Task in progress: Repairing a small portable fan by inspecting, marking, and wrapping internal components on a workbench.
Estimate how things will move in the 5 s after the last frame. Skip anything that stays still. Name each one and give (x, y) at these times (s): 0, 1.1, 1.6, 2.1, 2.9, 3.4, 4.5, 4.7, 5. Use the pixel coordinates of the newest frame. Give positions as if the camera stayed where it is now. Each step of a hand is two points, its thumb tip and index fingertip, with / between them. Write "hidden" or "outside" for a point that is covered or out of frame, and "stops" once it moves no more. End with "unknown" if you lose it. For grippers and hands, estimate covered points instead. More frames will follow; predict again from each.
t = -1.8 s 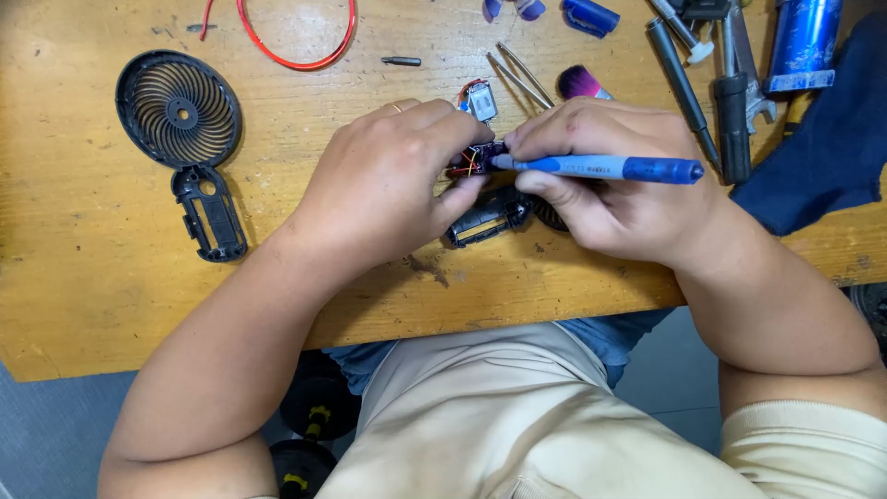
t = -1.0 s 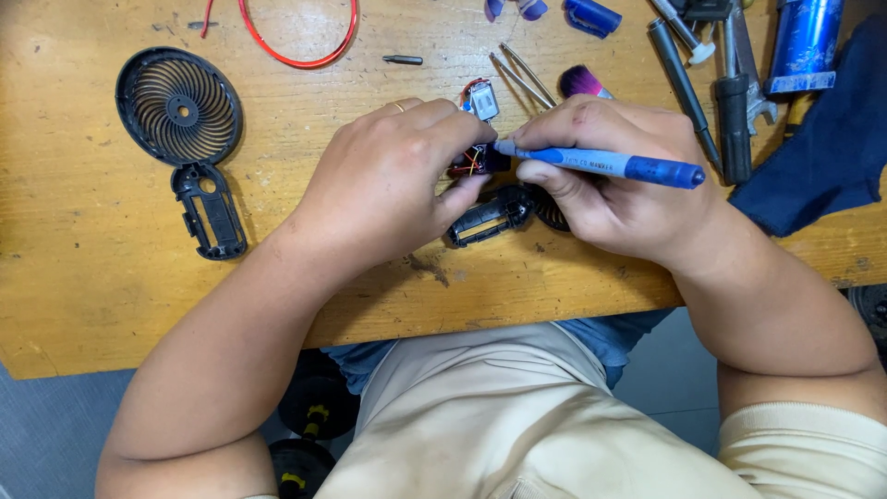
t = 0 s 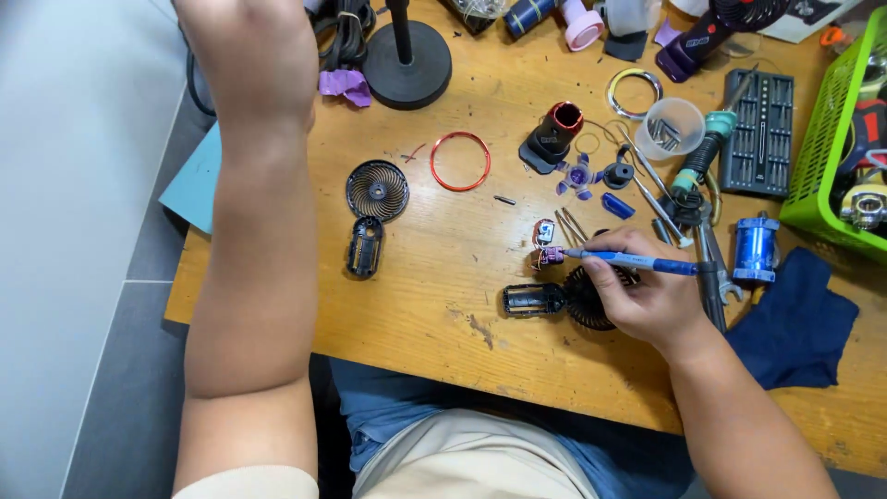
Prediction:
blue marker pen: (631, 261) (638, 263) (670, 225) (648, 214) (697, 281) (644, 296) (634, 252) stops
blue pen cap: (618, 207) (618, 207) (618, 207) (621, 216) (560, 243) (567, 267) (611, 222) stops
brush with pink and purple bristles: (616, 257) (616, 257) (616, 257) (616, 257) (616, 257) (616, 257) (616, 257) (625, 267) (645, 268)
left hand: outside outside (537, 210)/(545, 160) (545, 218)/(556, 194) (552, 248)/(565, 233) (561, 278)/(572, 262) (527, 277)/(513, 264) (541, 284)/(527, 260) (541, 273)/(539, 253)
right hand: (586, 251)/(583, 249) (600, 248)/(591, 243) (640, 217)/(645, 206) (623, 228)/(635, 214) (720, 291)/(652, 233) (645, 279)/(579, 250) (658, 251)/(658, 243) (644, 303)/(662, 285) (671, 296)/(675, 272)

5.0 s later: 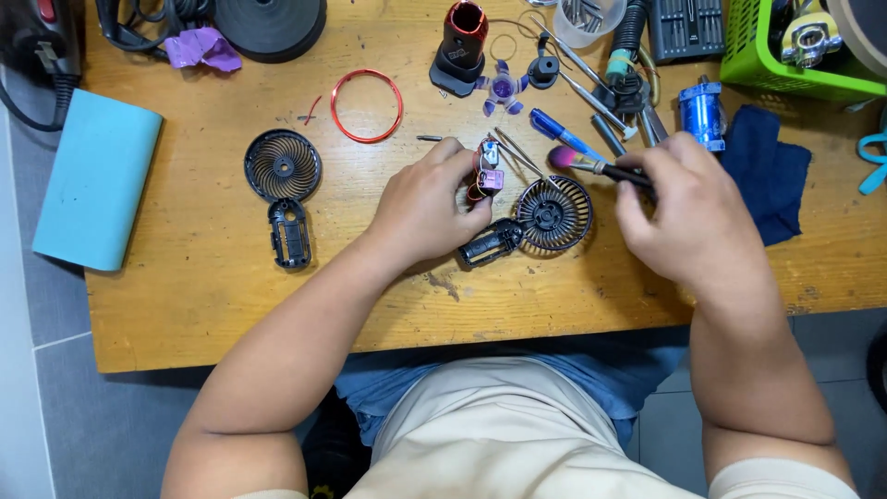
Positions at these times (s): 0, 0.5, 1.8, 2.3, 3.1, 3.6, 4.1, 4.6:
dark battery module with wires and circuit board: (489, 180) (485, 157) (481, 151) (505, 148) (506, 154) (500, 154) (509, 157) (461, 161)
brush with pink and purple bristles: (593, 165) (559, 159) (593, 160) stops
navy blue cloth: (764, 172) (764, 172) (761, 176) (761, 163) (568, 143) (617, 132) (602, 122) (604, 129)
left hand: (486, 202)/(479, 181) (483, 180)/(486, 170) (478, 172)/(485, 160) (508, 175)/(514, 158) (507, 198)/(513, 144) (494, 191)/(511, 165) (507, 202)/(513, 165) (436, 175)/(504, 150)
right hand: (624, 188)/(624, 160) (566, 165)/(568, 152) (725, 207)/(737, 199) (840, 135)/(820, 143) (620, 116)/(591, 92) (680, 110)/(673, 66) (668, 99)/(639, 65) (670, 112)/(641, 89)

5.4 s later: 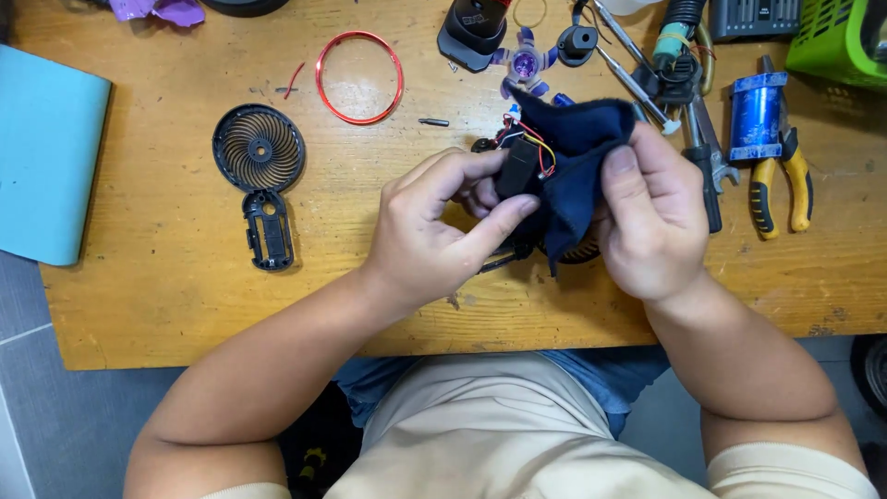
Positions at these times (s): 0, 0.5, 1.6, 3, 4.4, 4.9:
dark battery module with wires and circuit board: (518, 166) (531, 165) (534, 193) (531, 185) (535, 193) (521, 176)
navy blue cloth: (571, 164) (573, 163) (563, 206) (559, 224) (566, 242) (535, 240)
left hand: (528, 203)/(508, 163) (514, 207)/(514, 166) (529, 228)/(523, 202) (510, 223)/(506, 195) (514, 261)/(488, 289) unknown
right hand: (616, 150)/(581, 136) (607, 144)/(576, 145) (564, 209)/(543, 175) (551, 178)/(531, 184) (543, 196)/(543, 234) (560, 195)/(524, 201)

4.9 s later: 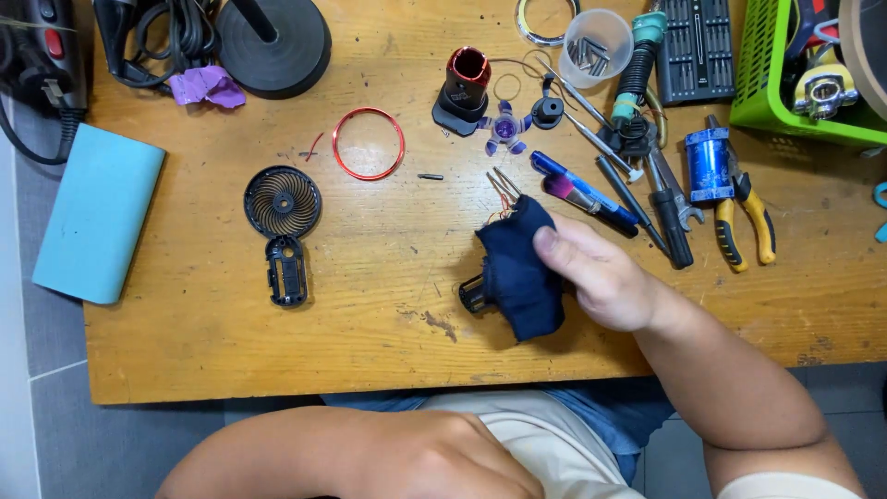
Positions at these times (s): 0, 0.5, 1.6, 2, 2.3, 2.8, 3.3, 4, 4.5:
dark battery module with wires and circuit board: (506, 216) (493, 237) (495, 219) (503, 213) (521, 202) (524, 197) (518, 198) (517, 215) (522, 204)
navy blue cloth: (521, 270) (519, 291) (507, 266) (521, 261) (535, 253) (548, 254) (539, 244) (548, 233) (547, 225)
right hand: (540, 230)/(510, 237) (509, 255)/(500, 274) (518, 241)/(490, 241) (533, 226)/(507, 239) (553, 231)/(510, 216) (571, 212)/(540, 248) (518, 222)/(507, 207) (544, 192)/(533, 209) (561, 191)/(538, 208)

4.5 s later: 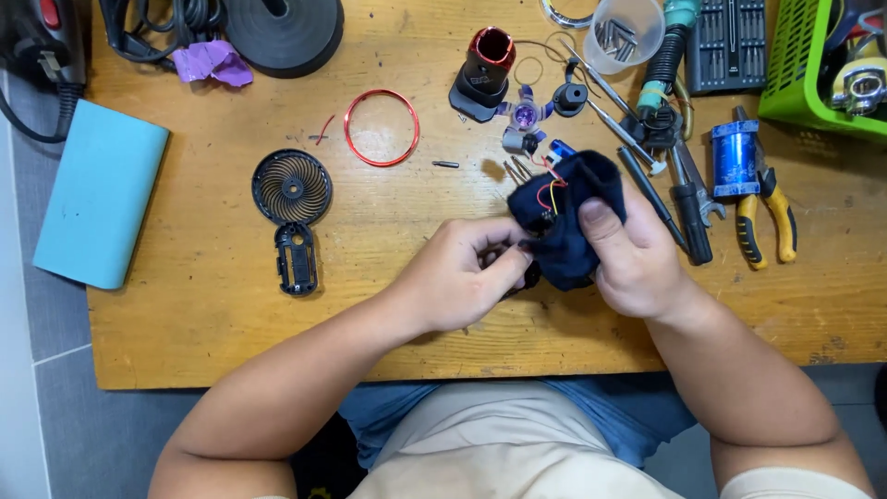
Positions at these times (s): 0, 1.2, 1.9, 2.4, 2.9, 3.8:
dark battery module with wires and circuit board: (543, 198) (545, 249) (517, 236) (519, 254) (536, 228) (516, 206)
navy blue cloth: (568, 222) (579, 233) (561, 251) (557, 240) (570, 230) (570, 226)
left hand: (517, 255)/(532, 271) (527, 268)/(543, 202) (523, 241)/(537, 188) (509, 262)/(542, 237) (525, 251)/(539, 181) (504, 219)/(513, 182)
right hand: (586, 186)/(559, 203) (588, 204)/(549, 212) (547, 241)/(535, 199) (528, 247)/(550, 223) (573, 208)/(541, 161) (567, 222)/(546, 180)

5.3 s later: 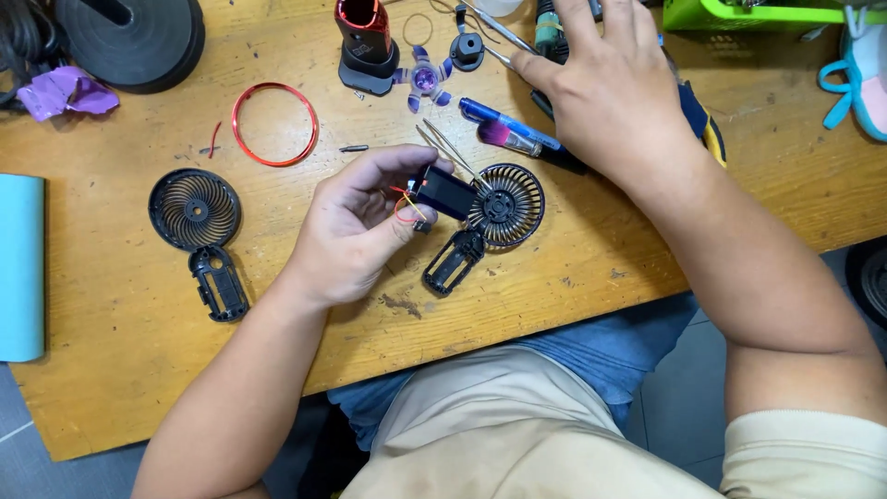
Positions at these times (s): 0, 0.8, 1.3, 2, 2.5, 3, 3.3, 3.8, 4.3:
blue marker pen: (521, 130) (521, 130) (521, 130) (521, 130) (521, 130) (521, 130) (521, 130) (521, 130) (500, 119)
dark battery module with wires and circuit board: (445, 193) (454, 207) (454, 206) (454, 207) (456, 205) (431, 178) (441, 183) (418, 172) (419, 175)
small grey rectangular pad: hidden hidden hidden hidden hidden (420, 166) (439, 174) (458, 134) (435, 133)
left hand: (429, 213)/(430, 158) (436, 226)/(445, 168) (435, 224)/(442, 168) (440, 225)/(444, 169) (438, 224)/(442, 168) (430, 211)/(419, 160) (434, 213)/(428, 163) (396, 189)/(401, 135) (391, 182)/(400, 104)
right hand: (558, 71)/(518, 53) (588, 65)/(537, 54) unknown

